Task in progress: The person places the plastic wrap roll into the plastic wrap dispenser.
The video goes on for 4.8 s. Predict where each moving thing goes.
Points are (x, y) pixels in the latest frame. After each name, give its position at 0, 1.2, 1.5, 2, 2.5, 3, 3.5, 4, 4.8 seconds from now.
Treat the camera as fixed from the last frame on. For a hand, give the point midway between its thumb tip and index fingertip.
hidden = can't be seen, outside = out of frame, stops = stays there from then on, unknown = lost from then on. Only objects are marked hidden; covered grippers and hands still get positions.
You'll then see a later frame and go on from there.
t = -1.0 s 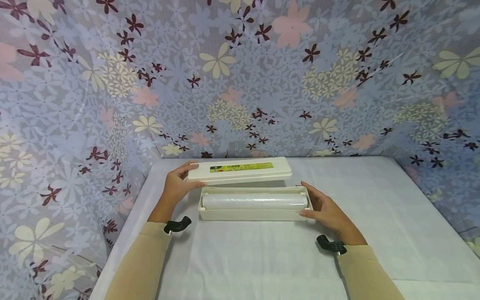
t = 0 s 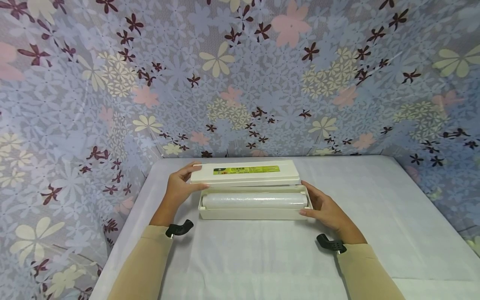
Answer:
white dispenser lid with green label: (246, 173) (252, 180) (253, 182) (253, 185) (254, 187) (255, 188) (256, 190) stops
left hand: (211, 175) (215, 180) (215, 182) (216, 185) (216, 186) (217, 187) (217, 188) (217, 188) (219, 192)

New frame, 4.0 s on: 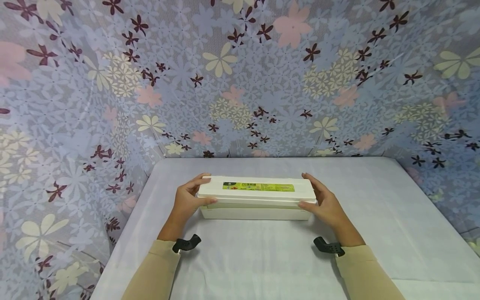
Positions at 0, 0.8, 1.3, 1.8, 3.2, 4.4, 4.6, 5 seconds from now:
left hand: (219, 188) (221, 191) (220, 196) (221, 197) (222, 198) (217, 189) stops

